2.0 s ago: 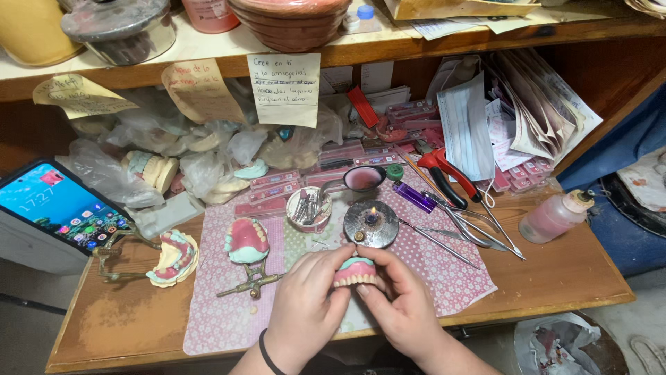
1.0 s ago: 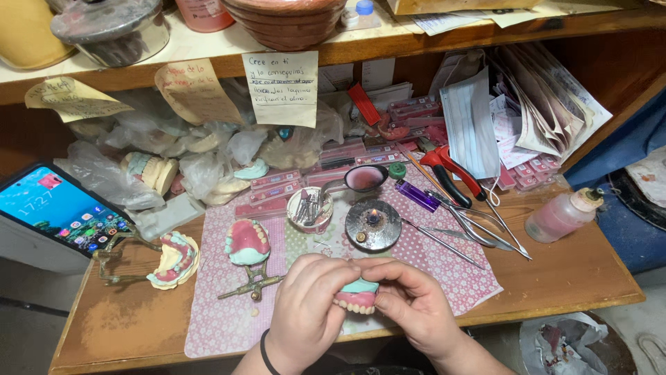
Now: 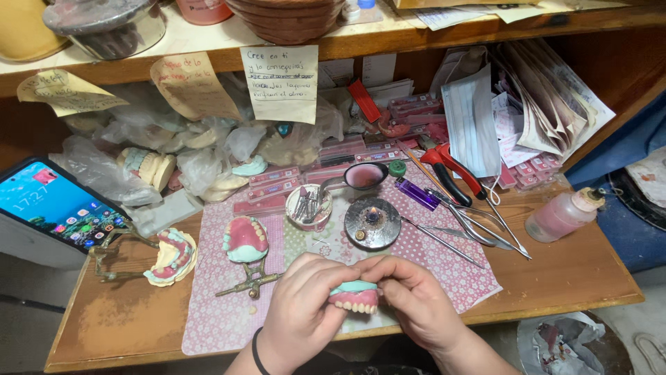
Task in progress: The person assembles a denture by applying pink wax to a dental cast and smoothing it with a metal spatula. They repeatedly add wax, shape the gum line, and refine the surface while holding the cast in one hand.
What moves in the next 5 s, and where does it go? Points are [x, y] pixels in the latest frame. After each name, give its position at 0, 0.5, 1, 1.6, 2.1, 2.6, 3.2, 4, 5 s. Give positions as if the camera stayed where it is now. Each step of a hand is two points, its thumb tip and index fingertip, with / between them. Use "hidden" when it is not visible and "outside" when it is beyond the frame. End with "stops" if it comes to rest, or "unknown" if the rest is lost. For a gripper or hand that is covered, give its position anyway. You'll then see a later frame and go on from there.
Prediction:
pink wax denture on teal cast: [355, 296] [359, 295] [362, 293] [355, 288] [360, 293] [358, 293] [359, 285] [353, 278] [341, 274]
left hand: [344, 291]/[356, 275] [350, 292]/[364, 276] [345, 297]/[366, 271] [336, 293]/[361, 264] [350, 291]/[364, 274] [347, 294]/[361, 265] [354, 293]/[360, 273] [349, 283]/[354, 263] [336, 275]/[337, 247]
right hand: [380, 284]/[367, 281] [375, 290]/[375, 283] [379, 278]/[376, 281] [378, 276]/[365, 271] [373, 286]/[370, 274] [380, 279]/[365, 266] [368, 294]/[376, 283] [365, 280]/[368, 275] [388, 166]/[390, 169]

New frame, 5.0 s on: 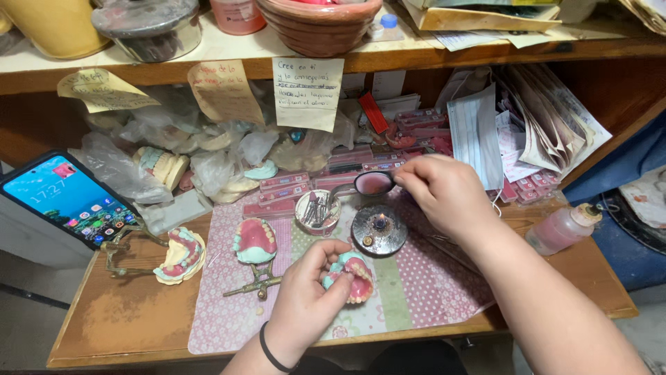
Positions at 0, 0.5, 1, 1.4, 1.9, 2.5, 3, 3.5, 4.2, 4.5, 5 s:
pink wax denture on teal cast: [351, 278] [347, 281] [347, 280] [343, 271] [337, 271] [345, 288] [349, 296] [350, 294] [341, 279] stops
left hand: [346, 278]/[347, 251] [342, 283]/[345, 255] [340, 280]/[343, 254] [337, 273]/[337, 238] [343, 274]/[332, 247] [351, 290]/[346, 261] [357, 297]/[356, 269] [351, 301]/[356, 267] [345, 280]/[345, 256] [346, 279]/[344, 258] [345, 276]/[346, 248]
right hand: [399, 175]/[400, 178] [372, 173]/[375, 171] [386, 172]/[364, 163] [388, 167]/[377, 163] [403, 253]/[393, 243] [366, 289]/[355, 272] [371, 287]/[360, 286] [420, 227]/[414, 229] [384, 165]/[370, 175] [384, 175]/[388, 171] [382, 175]/[391, 171]

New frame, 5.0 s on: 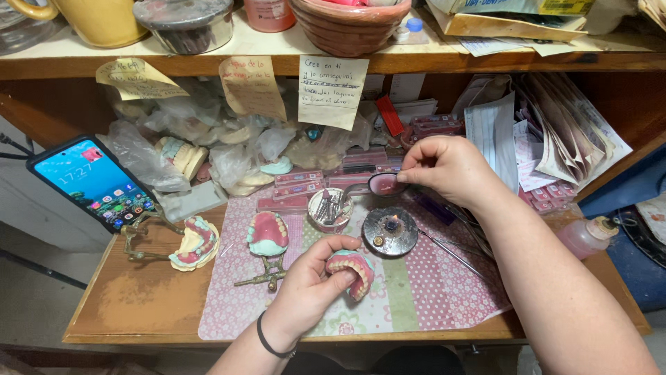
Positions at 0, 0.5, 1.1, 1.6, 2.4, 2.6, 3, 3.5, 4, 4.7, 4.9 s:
pink wax denture on teal cast: [351, 274] [348, 277] [360, 279] [368, 285] [369, 284] [368, 282] stops
left hand: [356, 274]/[358, 246] [356, 282]/[350, 259] [356, 277]/[363, 257] [359, 281]/[365, 265] [365, 293]/[369, 271] [364, 289]/[367, 268] [370, 282]/[367, 267] [364, 278]/[360, 261] [365, 278]/[360, 261] [365, 282]/[363, 268] [371, 284]/[369, 276]
right hand: [397, 177]/[406, 173] [411, 271]/[405, 233] [372, 295]/[375, 266] [382, 301]/[382, 278] [381, 284]/[378, 265] [381, 278]/[376, 265] [402, 267]/[378, 252] [376, 294]/[376, 259] [375, 282]/[370, 253] [371, 289]/[374, 252] [380, 279]/[381, 259]

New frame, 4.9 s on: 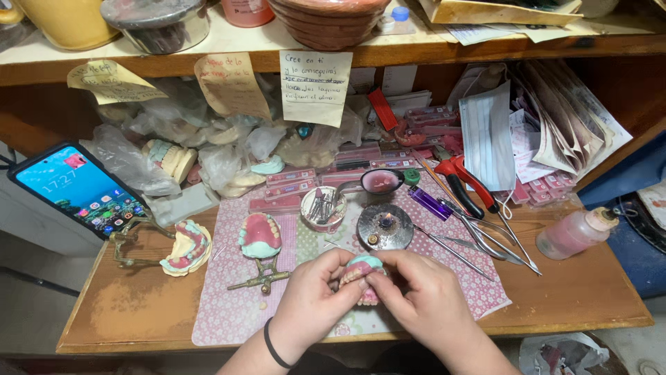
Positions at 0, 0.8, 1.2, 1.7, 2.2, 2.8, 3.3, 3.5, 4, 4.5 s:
pink wax denture on teal cast: [361, 278] [363, 278] [361, 276] [361, 275] [361, 277] [361, 277] [360, 277] [359, 276] [361, 285] [363, 292]
left hand: [365, 284]/[363, 276] [362, 284]/[357, 281] [359, 281]/[355, 276] [360, 279]/[354, 273] [361, 282]/[355, 275] [360, 282]/[354, 275] [359, 281]/[355, 273] [360, 280]/[357, 270] [364, 295]/[365, 277] [357, 303]/[365, 285]
right hand: [373, 279]/[375, 259] [408, 253]/[405, 250] [403, 166]/[401, 166] [394, 167]/[397, 166] [389, 167]/[388, 171] [380, 171]/[378, 177] [385, 168]/[386, 164] [394, 161]/[393, 153] [367, 300]/[364, 264] [366, 304]/[355, 283]

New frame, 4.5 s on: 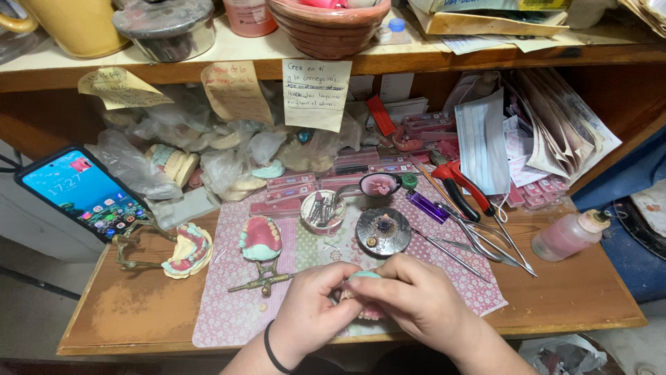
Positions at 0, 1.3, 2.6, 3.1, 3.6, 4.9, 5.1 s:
pink wax denture on teal cast: [362, 292] [354, 279] [366, 285] [362, 294] [359, 296] [373, 261] [370, 266]
left hand: [356, 302]/[364, 284] [357, 281]/[359, 275] [368, 341]/[365, 263] [359, 321]/[354, 278] [361, 322]/[357, 281] [370, 306]/[353, 242] [356, 277]/[351, 248]
right hand: [365, 303]/[355, 282] [371, 305]/[362, 296] [377, 297]/[376, 279] [380, 318]/[384, 273] [378, 312]/[382, 286] [387, 270]/[383, 244] [389, 273]/[379, 256]

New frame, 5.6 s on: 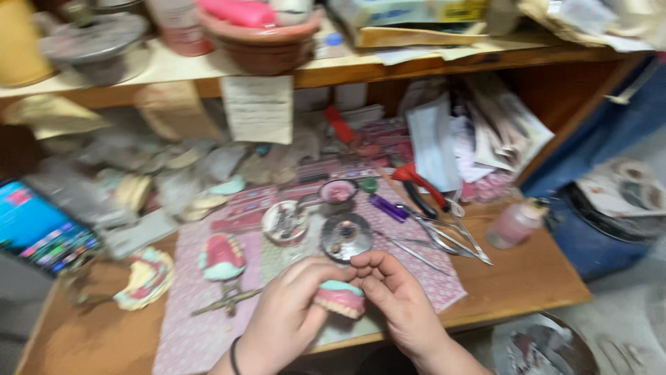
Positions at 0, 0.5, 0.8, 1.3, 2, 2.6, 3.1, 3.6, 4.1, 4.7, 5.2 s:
pink wax denture on teal cast: [339, 298] [312, 273] [310, 272] [309, 271] [310, 273] [310, 276] [312, 275] [299, 274] [300, 272] [318, 287] [320, 292]
plastic torch bottle with pink liquid: [516, 224] [526, 227] [406, 282] [364, 295] [364, 294] [515, 224] stops
flat metal wax spatula: [425, 246] [425, 246] [425, 246] [425, 246] [425, 246] [425, 246] [425, 246] [432, 250] [441, 255] [407, 291] [396, 315]
left hand: [318, 301]/[348, 276] [309, 274]/[314, 256] [302, 275]/[307, 256] [297, 285]/[306, 256] [299, 285]/[308, 257] [318, 279]/[312, 262] [307, 289]/[312, 262] [305, 279]/[301, 261] [308, 278]/[301, 259] [313, 287]/[323, 270] [318, 291]/[326, 278]
right hand: [364, 280]/[355, 263] [496, 234]/[526, 224] [391, 303]/[413, 264] [351, 319]/[368, 271] [350, 317]/[365, 275] [497, 237]/[518, 212] [439, 255]/[433, 249] [434, 247]/[430, 240] [448, 248]/[436, 227] [367, 289]/[362, 277] [348, 312]/[357, 306]

